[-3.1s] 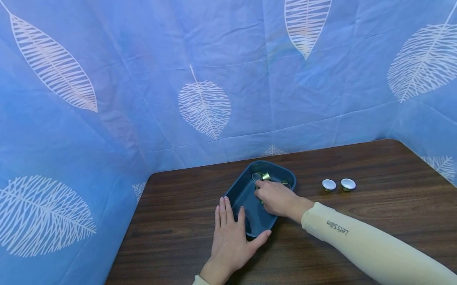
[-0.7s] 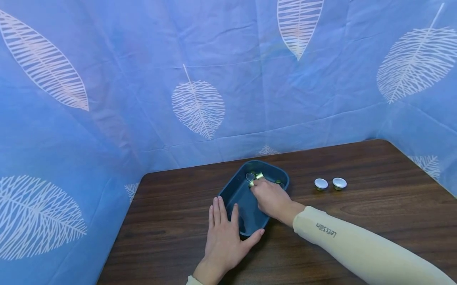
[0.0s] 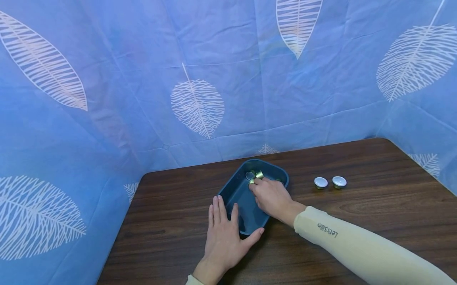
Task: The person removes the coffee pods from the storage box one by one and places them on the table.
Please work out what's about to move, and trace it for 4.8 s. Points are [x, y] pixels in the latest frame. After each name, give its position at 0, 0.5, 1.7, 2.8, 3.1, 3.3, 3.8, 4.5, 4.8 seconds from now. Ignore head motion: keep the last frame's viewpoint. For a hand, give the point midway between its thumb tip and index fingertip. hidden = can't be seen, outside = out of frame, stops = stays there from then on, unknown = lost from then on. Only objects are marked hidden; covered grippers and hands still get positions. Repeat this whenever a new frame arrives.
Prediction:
green-gold coffee pod with silver lid: hidden hidden [256, 195] [289, 181] [305, 193] [315, 199] [325, 202] stops
right hand: [257, 193] [258, 194] [256, 194] [291, 184] [306, 196] [317, 203] [326, 208] [329, 206] [327, 203]

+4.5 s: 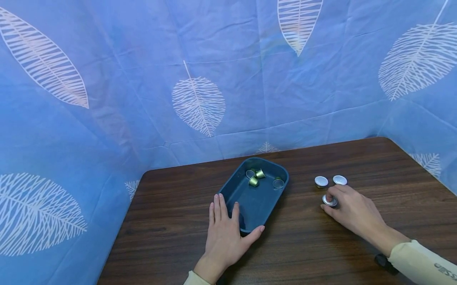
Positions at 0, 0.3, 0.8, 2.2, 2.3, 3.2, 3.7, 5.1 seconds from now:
right hand: [330, 206] [329, 202] [312, 192] [269, 186] [268, 187] [263, 187] [259, 186] [252, 183]

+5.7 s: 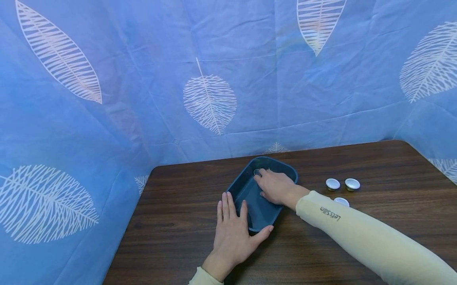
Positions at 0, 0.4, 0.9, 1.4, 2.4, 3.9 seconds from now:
green-gold coffee pod with silver lid: hidden [259, 190] [262, 194] [263, 189] [294, 184] [355, 199]
right hand: [263, 186] [263, 191] [265, 195] [265, 189] [294, 188] [355, 199]

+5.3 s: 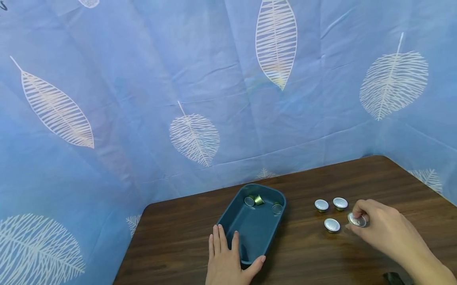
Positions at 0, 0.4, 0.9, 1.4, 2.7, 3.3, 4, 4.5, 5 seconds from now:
right hand: [357, 224] [361, 225] [361, 228] [359, 229] [355, 227] [347, 223] [295, 210] [277, 214] [274, 214]

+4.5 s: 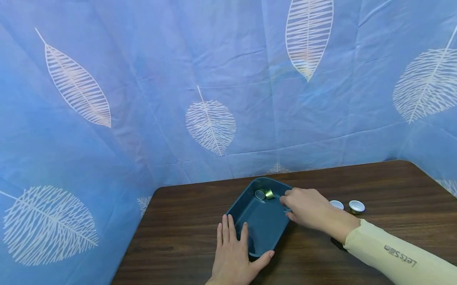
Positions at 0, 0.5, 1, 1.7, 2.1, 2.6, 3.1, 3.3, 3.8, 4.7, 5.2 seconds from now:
right hand: [290, 212] [287, 212] [288, 211] [291, 208] [291, 208] [286, 207] [285, 205] [285, 209] [282, 208] [286, 209] [284, 202]

